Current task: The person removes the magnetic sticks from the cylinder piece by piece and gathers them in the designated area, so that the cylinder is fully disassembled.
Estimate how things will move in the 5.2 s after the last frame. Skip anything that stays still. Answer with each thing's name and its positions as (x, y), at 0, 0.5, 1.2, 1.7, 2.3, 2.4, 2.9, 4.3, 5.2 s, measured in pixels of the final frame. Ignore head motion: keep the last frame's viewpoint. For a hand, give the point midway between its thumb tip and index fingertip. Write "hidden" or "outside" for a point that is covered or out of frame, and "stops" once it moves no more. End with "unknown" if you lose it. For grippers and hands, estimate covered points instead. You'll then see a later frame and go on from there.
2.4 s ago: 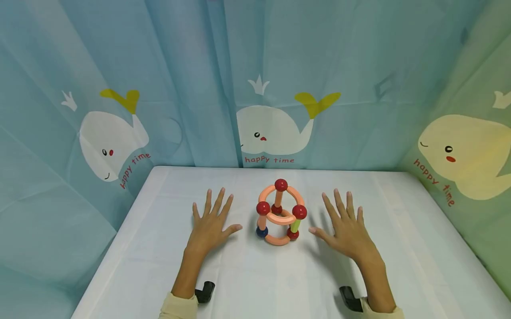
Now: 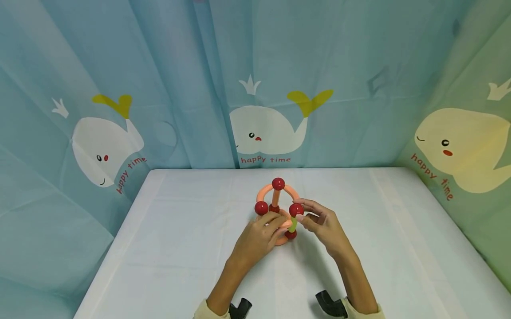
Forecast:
curved peach magnetic stick: (278, 223) (271, 226) (266, 227) (266, 225) (273, 228) (277, 229) (290, 228) (292, 225) (295, 224)
curved peach magnetic stick: (263, 191) (263, 191) (263, 191) (263, 191) (261, 193) (259, 196) (259, 203) stops
red magnetic ball: (261, 208) (260, 208) (260, 207) (260, 209) (264, 212) (267, 215) (277, 218) stops
straight peach magnetic stick: hidden hidden hidden hidden (263, 227) (266, 230) (276, 233) stops
left hand: (298, 225) (293, 229) (277, 214) (272, 208) (276, 214) (279, 217) (290, 220) stops
right hand: (305, 211) (305, 211) (306, 223) (297, 235) (298, 227) (298, 223) (298, 215) (292, 224) (294, 224)

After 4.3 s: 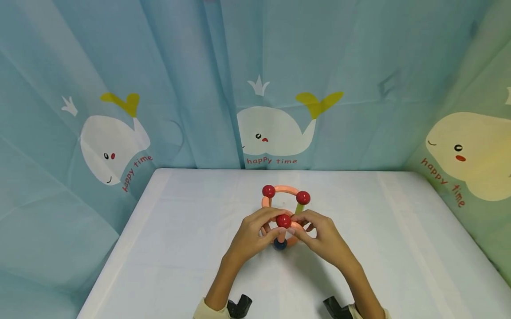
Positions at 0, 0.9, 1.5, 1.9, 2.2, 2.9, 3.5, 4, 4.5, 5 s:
curved peach magnetic stick: (299, 229) (301, 228) (306, 228) (321, 227) (329, 225) (326, 222) stops
right hand: (299, 228) (301, 228) (303, 228) (320, 222) (332, 217) (335, 216) (338, 215) (334, 213) (310, 223) (308, 223)

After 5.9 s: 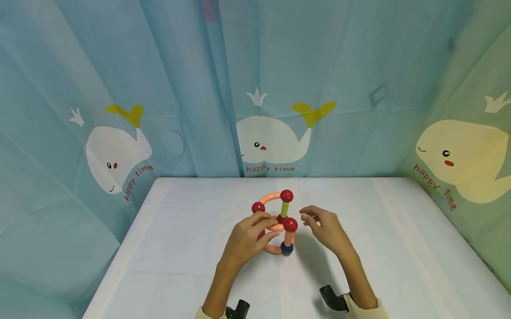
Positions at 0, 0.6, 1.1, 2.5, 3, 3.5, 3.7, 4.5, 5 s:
curved peach magnetic stick: (270, 227) (271, 227) (271, 227) (260, 221) stops
red magnetic ball: (290, 225) (290, 225) (290, 224) (289, 226) (289, 226) (289, 226) (290, 226) (294, 220) (310, 202)
left hand: (289, 229) (290, 228) (290, 229) (289, 233) (299, 234) (302, 237) stops
right hand: (310, 215) (294, 227) (294, 226) (294, 228) (296, 227) (294, 229) (295, 228) (301, 221) (317, 202)

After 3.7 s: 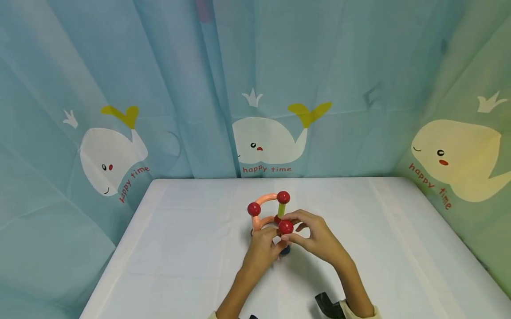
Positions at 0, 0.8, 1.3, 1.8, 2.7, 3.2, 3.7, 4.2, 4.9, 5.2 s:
red magnetic ball: (286, 227) (290, 220) (307, 202) (301, 186) (296, 182) stops
left hand: (299, 237) (298, 239) (300, 239) (299, 239) (299, 239) (299, 239) (299, 241) (299, 247) stops
right hand: (291, 229) (297, 222) (313, 202) (311, 185) (306, 182) (306, 182) (326, 157) (306, 192) (294, 241) (300, 237)

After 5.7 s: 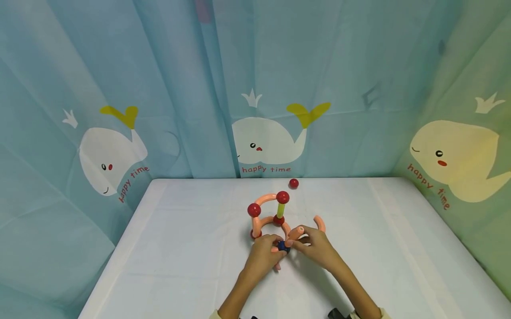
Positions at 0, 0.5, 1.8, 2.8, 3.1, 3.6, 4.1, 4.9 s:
straight peach magnetic stick: (295, 235) (295, 235) (315, 226) (382, 227) stops
right hand: (298, 240) (298, 241) (319, 228) (394, 229) (398, 231) (397, 231) (397, 232) (361, 214)

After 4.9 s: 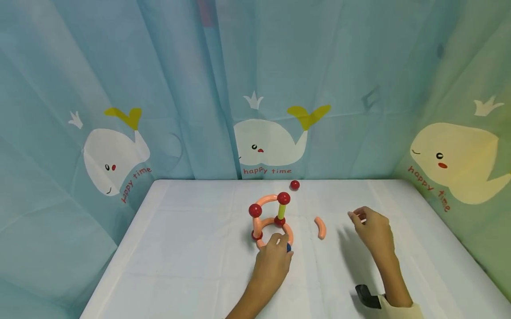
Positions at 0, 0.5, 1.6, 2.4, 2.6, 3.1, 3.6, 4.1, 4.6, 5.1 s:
magnetic stick-and-ball cylinder: (271, 226) (271, 226) (265, 234) stops
curved peach magnetic stick: (258, 227) (258, 227) (269, 243) (279, 243) (279, 243) (280, 242) (280, 240) stops
left hand: (301, 247) (267, 212) (266, 225) (280, 236) stops
right hand: (362, 215) (307, 233) (291, 235) (288, 224) (290, 218) (282, 234) (281, 239) stops

